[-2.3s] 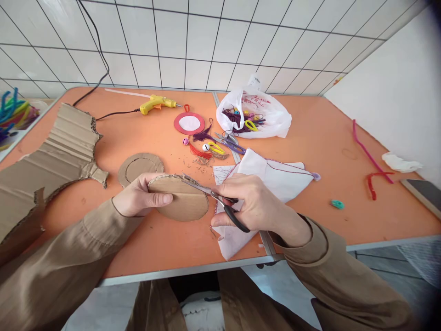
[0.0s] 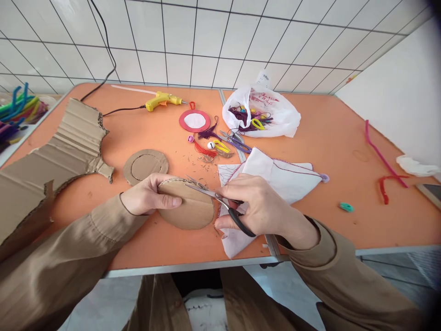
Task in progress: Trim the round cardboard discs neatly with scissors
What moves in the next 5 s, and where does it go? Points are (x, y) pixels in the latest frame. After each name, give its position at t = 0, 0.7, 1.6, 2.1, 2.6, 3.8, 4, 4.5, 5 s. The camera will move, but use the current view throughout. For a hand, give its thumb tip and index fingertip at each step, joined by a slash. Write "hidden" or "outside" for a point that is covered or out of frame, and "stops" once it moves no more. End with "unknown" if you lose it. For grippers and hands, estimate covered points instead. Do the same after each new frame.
creased round cardboard disc: (185, 204) (182, 205) (184, 209) (182, 209) (184, 213) (183, 216) stops
black-handled scissors: (218, 197) (218, 198) (218, 201) (214, 199) (214, 204) (213, 205) (215, 206) (213, 205) (212, 205)
left hand: (188, 204)/(199, 190) (186, 205)/(196, 189) (187, 210)/(199, 195) (185, 211)/(197, 196) (186, 216)/(202, 200) (186, 217)/(203, 202) (186, 219)/(203, 204) (185, 220)/(198, 206) (184, 220)/(203, 204)
right hand: (210, 220)/(238, 212) (211, 217)/(243, 211) (210, 221)/(245, 213) (207, 222)/(236, 211) (207, 230)/(238, 214) (208, 230)/(234, 215) (211, 230)/(238, 216) (209, 226)/(239, 215) (205, 229)/(232, 214)

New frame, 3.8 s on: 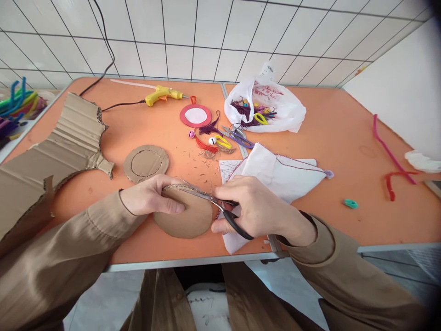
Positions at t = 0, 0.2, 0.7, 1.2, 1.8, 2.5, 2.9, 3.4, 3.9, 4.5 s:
creased round cardboard disc: (183, 211) (184, 212) (182, 212) (183, 214) (182, 216) (181, 206) (185, 197) (197, 166) (196, 173) (194, 179)
black-handled scissors: (214, 200) (216, 202) (214, 201) (213, 201) (214, 202) (225, 195) (227, 174) (237, 163) (236, 165) (232, 165)
left hand: (186, 213)/(204, 198) (186, 215)/(203, 200) (185, 215)/(199, 201) (185, 215)/(204, 200) (185, 218)/(202, 204) (186, 204)/(195, 191) (190, 189)/(192, 177) (191, 180)/(192, 182) (190, 178)/(188, 180) (190, 178)/(189, 177)
right hand: (209, 226)/(235, 211) (212, 225)/(239, 211) (210, 222)/(240, 211) (206, 225)/(233, 210) (207, 222)/(240, 212) (215, 221)/(224, 208) (214, 199)/(219, 191) (221, 173)/(227, 176) (218, 176)/(227, 178) (215, 180)/(220, 178)

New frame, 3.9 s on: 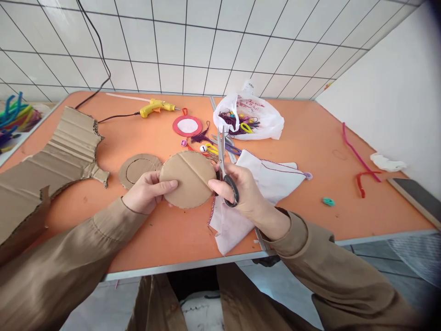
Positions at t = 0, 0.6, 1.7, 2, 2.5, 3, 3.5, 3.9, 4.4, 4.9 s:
creased round cardboard disc: (188, 179) (187, 185) (163, 161) (169, 169) (179, 180) (178, 182) (180, 182) (178, 179) (170, 171) (175, 174)
black-handled scissors: (223, 170) (220, 170) (212, 181) (213, 179) (216, 182) (214, 182) (217, 184) (217, 184) (218, 179) (215, 182)
left hand: (183, 184)/(181, 185) (182, 183)/(182, 183) (167, 166)/(164, 163) (171, 174)/(168, 164) (180, 188)/(179, 174) (180, 190)/(180, 177) (180, 190)/(180, 178) (178, 185)/(179, 176) (172, 173)/(171, 165) (178, 180)/(177, 172)
right hand: (208, 181)/(217, 183) (205, 184)/(210, 183) (201, 211)/(206, 196) (201, 208)/(210, 195) (203, 208)/(216, 199) (203, 210)/(220, 202) (215, 208)/(215, 202) (209, 209)/(212, 198) (205, 205)/(212, 195) (203, 200)/(222, 196)

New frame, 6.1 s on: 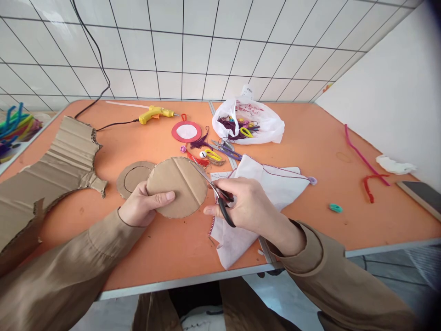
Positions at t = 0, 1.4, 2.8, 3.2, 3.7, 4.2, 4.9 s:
creased round cardboard disc: (176, 187) (175, 187) (175, 185) (169, 176) (178, 186) (184, 192) (182, 195)
black-handled scissors: (214, 188) (218, 189) (221, 188) (221, 194) (221, 192) (220, 196) (217, 197)
left hand: (177, 193)/(179, 185) (179, 192)/(178, 183) (177, 191)/(175, 179) (171, 184)/(171, 171) (177, 198)/(178, 189) (183, 205)/(187, 191) (179, 207)/(188, 191)
right hand: (201, 206)/(230, 203) (203, 202)/(238, 203) (203, 204)/(216, 199) (207, 219)/(211, 204) (214, 227)/(212, 208) (212, 227)/(223, 213) (207, 220)/(212, 204)

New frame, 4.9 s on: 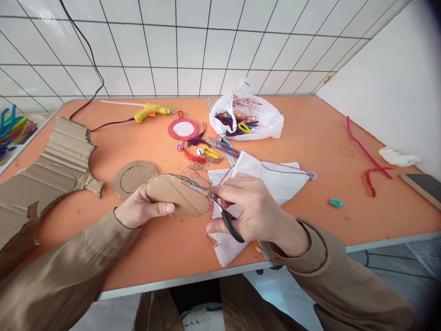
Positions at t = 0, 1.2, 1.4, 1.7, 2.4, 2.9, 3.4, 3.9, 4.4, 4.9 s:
creased round cardboard disc: (178, 195) (175, 194) (176, 198) (177, 199) (176, 199) (175, 200) (174, 202) (170, 204) stops
left hand: (175, 206)/(184, 190) (173, 205)/(179, 192) (174, 210)/(185, 193) (172, 213)/(184, 191) (172, 211)/(182, 192) (173, 205)/(174, 197) (169, 208)/(171, 199) (163, 208)/(169, 196) (170, 210)/(171, 199) (166, 212)/(170, 201)
right hand: (203, 219)/(208, 203) (202, 215)/(220, 209) (202, 220)/(219, 210) (201, 224)/(226, 216) (201, 216)/(230, 216) (203, 226)/(205, 212) (201, 230)/(214, 214) (200, 232)/(216, 217) (203, 231)/(213, 215) (199, 235)/(216, 219)

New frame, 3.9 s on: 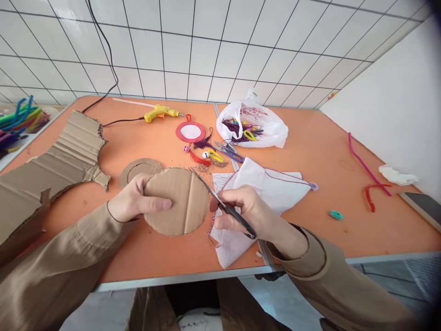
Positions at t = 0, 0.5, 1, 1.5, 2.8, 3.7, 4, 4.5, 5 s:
creased round cardboard disc: (176, 201) (179, 203) (177, 204) (177, 208) (175, 215) (176, 201) (178, 193) (175, 194) (179, 190)
black-handled scissors: (217, 199) (216, 198) (217, 200) (215, 202) (212, 207) (216, 191) (225, 186) (217, 178) (212, 174)
left hand: (171, 204)/(175, 194) (177, 206)/(178, 197) (174, 208)/(177, 198) (174, 214)/(178, 202) (171, 221)/(175, 212) (172, 208)/(174, 198) (175, 199)/(179, 184) (175, 198)/(178, 183) unknown
right hand: (206, 229)/(221, 218) (210, 227)/(218, 215) (205, 232)/(220, 219) (210, 233)/(220, 221) (208, 239)/(213, 225) (205, 219)/(208, 207) (222, 200)/(208, 197) (198, 194)/(202, 187) (198, 189)/(207, 190)

